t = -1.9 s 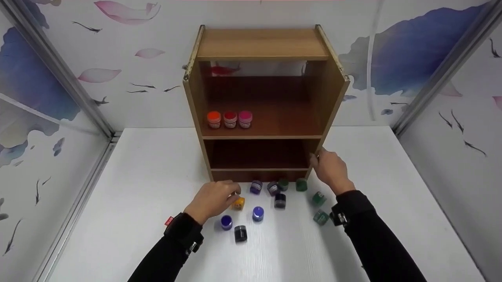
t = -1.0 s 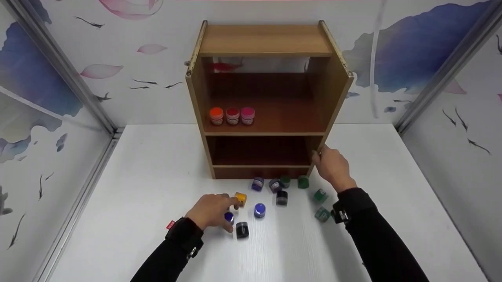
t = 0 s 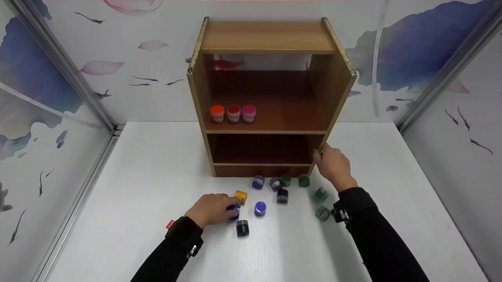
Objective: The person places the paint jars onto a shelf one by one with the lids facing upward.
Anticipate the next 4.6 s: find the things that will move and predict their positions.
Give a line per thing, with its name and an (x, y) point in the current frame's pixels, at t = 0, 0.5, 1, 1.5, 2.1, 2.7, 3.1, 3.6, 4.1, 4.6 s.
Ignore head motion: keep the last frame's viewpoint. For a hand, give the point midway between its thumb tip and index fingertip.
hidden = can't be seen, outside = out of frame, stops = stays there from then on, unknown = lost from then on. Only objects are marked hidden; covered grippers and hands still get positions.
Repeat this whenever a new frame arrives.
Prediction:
dark blue paint jar: (233, 212) (233, 210) (232, 209) (233, 210) (233, 206) (236, 201) (238, 195) (246, 185) (252, 170) (262, 147)
left hand: (243, 210) (241, 207) (243, 207) (241, 208) (241, 204) (245, 199) (247, 193) (255, 182) (262, 168) (271, 147)

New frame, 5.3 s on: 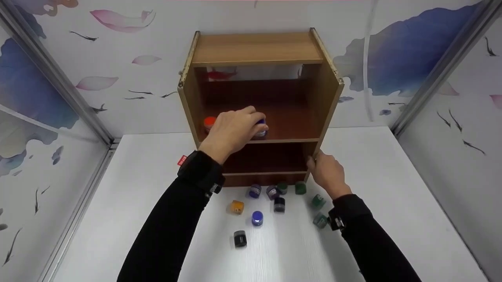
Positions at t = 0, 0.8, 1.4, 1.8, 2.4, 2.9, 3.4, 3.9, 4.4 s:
left hand: (269, 126) (267, 123) (269, 118) (267, 120) (258, 169) (251, 187) (254, 190) (262, 188) (257, 189)

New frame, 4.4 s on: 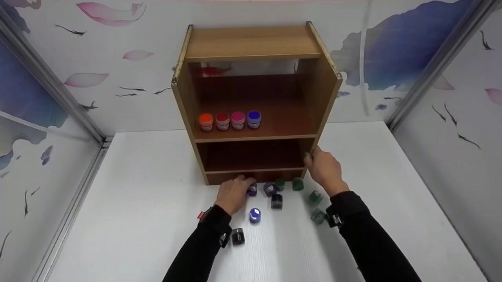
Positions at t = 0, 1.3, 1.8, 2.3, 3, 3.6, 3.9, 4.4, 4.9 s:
left hand: (254, 187) (255, 196) (254, 196) (258, 191) (259, 190) (259, 189) (258, 188) (259, 183) (262, 179)

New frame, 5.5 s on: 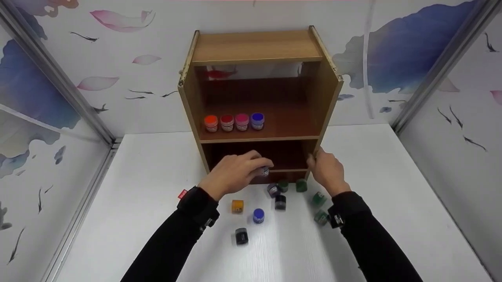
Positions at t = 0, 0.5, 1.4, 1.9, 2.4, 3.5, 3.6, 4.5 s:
dark blue paint jar: (263, 169) (272, 155) (275, 122) stops
left hand: (271, 170) (281, 155) (282, 124) (280, 124) (280, 120) (274, 167) (274, 172) (274, 191)

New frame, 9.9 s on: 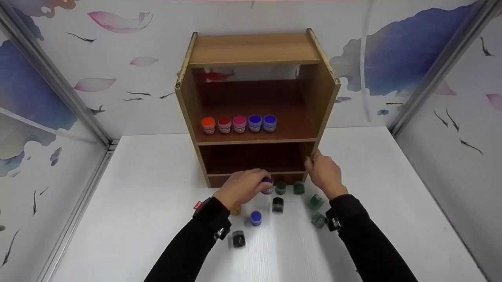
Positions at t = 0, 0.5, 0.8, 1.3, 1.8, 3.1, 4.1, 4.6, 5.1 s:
purple paint jar: (267, 186) (273, 175) (278, 161) (283, 134) (285, 124) stops
left hand: (275, 182) (281, 174) (286, 161) (290, 133) (291, 122) (292, 116) (279, 186) (266, 209) (265, 219)

